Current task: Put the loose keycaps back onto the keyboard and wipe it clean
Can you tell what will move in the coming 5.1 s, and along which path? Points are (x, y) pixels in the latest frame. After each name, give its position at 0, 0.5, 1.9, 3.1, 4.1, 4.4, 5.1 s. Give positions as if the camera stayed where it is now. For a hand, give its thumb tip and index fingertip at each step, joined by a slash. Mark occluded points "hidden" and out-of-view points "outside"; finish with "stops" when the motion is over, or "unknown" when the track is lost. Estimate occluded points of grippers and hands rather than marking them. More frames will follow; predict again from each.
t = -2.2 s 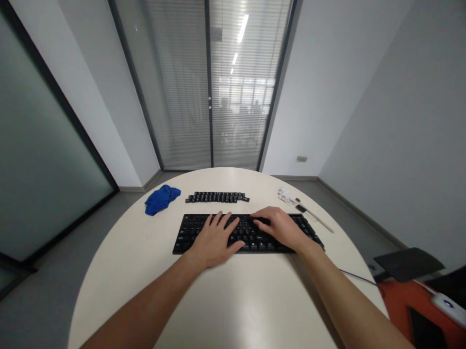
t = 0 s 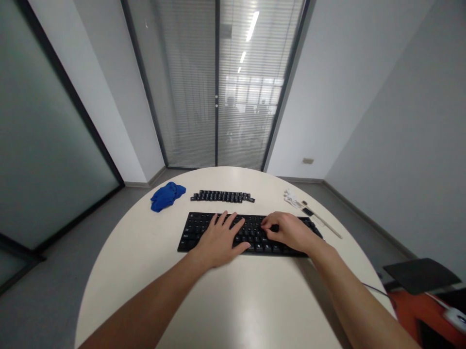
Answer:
black keycap: (238, 201) (238, 201) (247, 204) (257, 224) (257, 226) stops
right hand: (267, 231)/(264, 233) (268, 232)/(265, 235) (248, 208)/(248, 206) (257, 226)/(252, 226) (257, 227)/(257, 229) (260, 227)/(256, 228) (263, 230)/(257, 233)

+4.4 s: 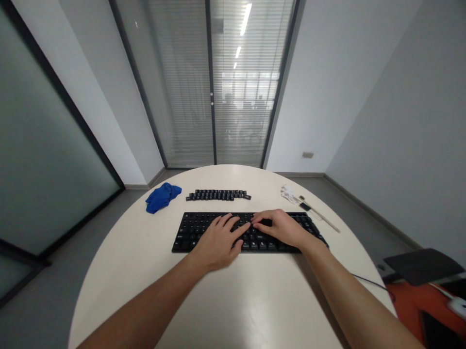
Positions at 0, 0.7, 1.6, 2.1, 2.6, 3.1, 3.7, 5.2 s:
black keycap: (232, 199) (232, 199) (232, 199) (233, 199) (234, 198) (239, 208) (245, 222) (245, 224)
left hand: (241, 241)/(250, 224) (250, 248)/(250, 226) (239, 224)/(239, 213) (232, 202)/(236, 198) (231, 200)/(236, 199) (237, 210)/(240, 204) (243, 225)/(246, 218) (241, 222)/(244, 222)

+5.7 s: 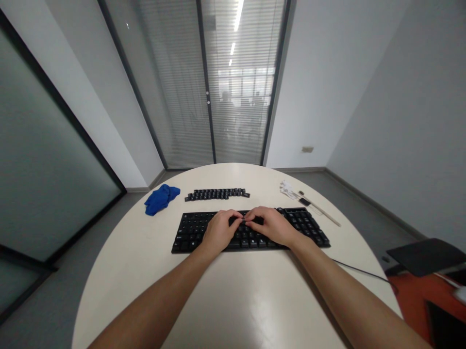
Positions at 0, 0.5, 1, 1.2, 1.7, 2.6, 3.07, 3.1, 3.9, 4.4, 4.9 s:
black keycap: (227, 198) (227, 198) (227, 198) (227, 198) (227, 198) (230, 196) (230, 197) (230, 197) (240, 219) stops
left hand: (239, 220)/(242, 219) (241, 221)/(244, 219) (240, 220)/(243, 220) (242, 220)/(244, 225) (243, 222)/(244, 228) (227, 199)/(231, 198) (229, 200)/(233, 199) (229, 200)/(233, 199) (235, 222)/(239, 218) (237, 223)/(241, 221) (238, 224)/(243, 223)

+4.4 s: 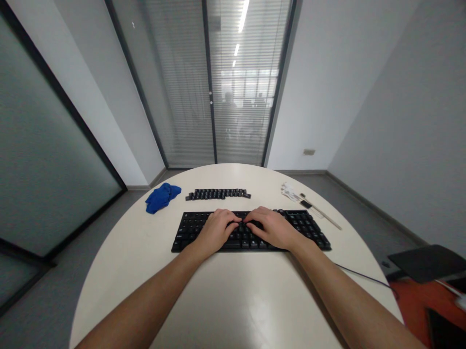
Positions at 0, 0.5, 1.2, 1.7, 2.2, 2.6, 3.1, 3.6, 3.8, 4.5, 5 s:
left hand: (237, 224)/(242, 222) (239, 224)/(244, 223) (239, 224)/(245, 224) (237, 222)/(241, 226) (235, 227)/(241, 229) (233, 234)/(241, 225) (234, 236)/(239, 227) (227, 224)/(232, 210) (227, 224)/(230, 211) (227, 224)/(225, 209) (227, 224)/(224, 210)
right hand: (250, 225)/(244, 223) (249, 226)/(241, 227) (249, 227)/(242, 226) (250, 227)/(238, 226) (246, 228)/(239, 227) (244, 229)/(241, 229) (242, 230)/(242, 231) (245, 228)/(241, 228) (246, 227)/(241, 225) (238, 212)/(236, 214) (226, 200)/(224, 193)

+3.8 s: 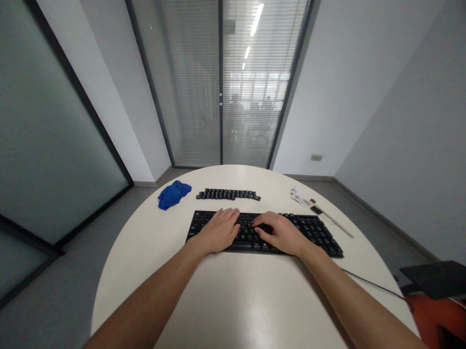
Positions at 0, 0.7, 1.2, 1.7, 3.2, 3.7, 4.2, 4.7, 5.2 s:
black keycap: (234, 199) (234, 199) (236, 198) (242, 206) (244, 223) stops
right hand: (258, 229)/(253, 227) (249, 214)/(247, 215) (236, 201)/(234, 194) (242, 205)/(243, 205) (246, 224)/(245, 223) (248, 226)/(245, 225) (247, 223)/(245, 222) (246, 224)/(244, 222) (247, 225)/(247, 226)

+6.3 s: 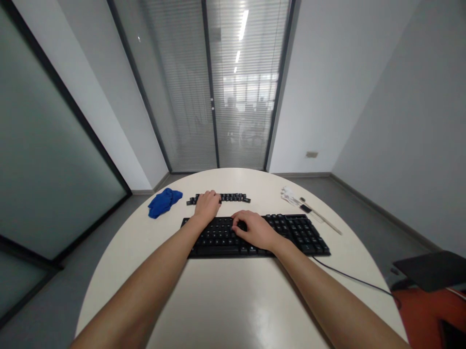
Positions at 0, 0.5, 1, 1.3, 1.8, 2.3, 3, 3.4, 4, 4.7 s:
black keycap: (220, 202) (226, 210) (227, 224) (226, 224) (227, 227) stops
left hand: (220, 204)/(221, 202) (225, 212)/(227, 209) (225, 227)/(228, 223) (223, 227)/(227, 224) (226, 230)/(228, 227) (225, 229)/(229, 229) (224, 231)/(232, 229) (223, 235)/(232, 232) (221, 233)/(228, 233) (222, 232)/(224, 237)
right hand: (236, 228)/(234, 229) (236, 228)/(234, 228) (235, 228)/(234, 228) (235, 228)/(234, 228) (235, 227)/(234, 229) (235, 228)/(234, 228) (236, 227)/(234, 228) (235, 227)/(234, 228) (231, 231)/(224, 232) (232, 235)/(228, 238)

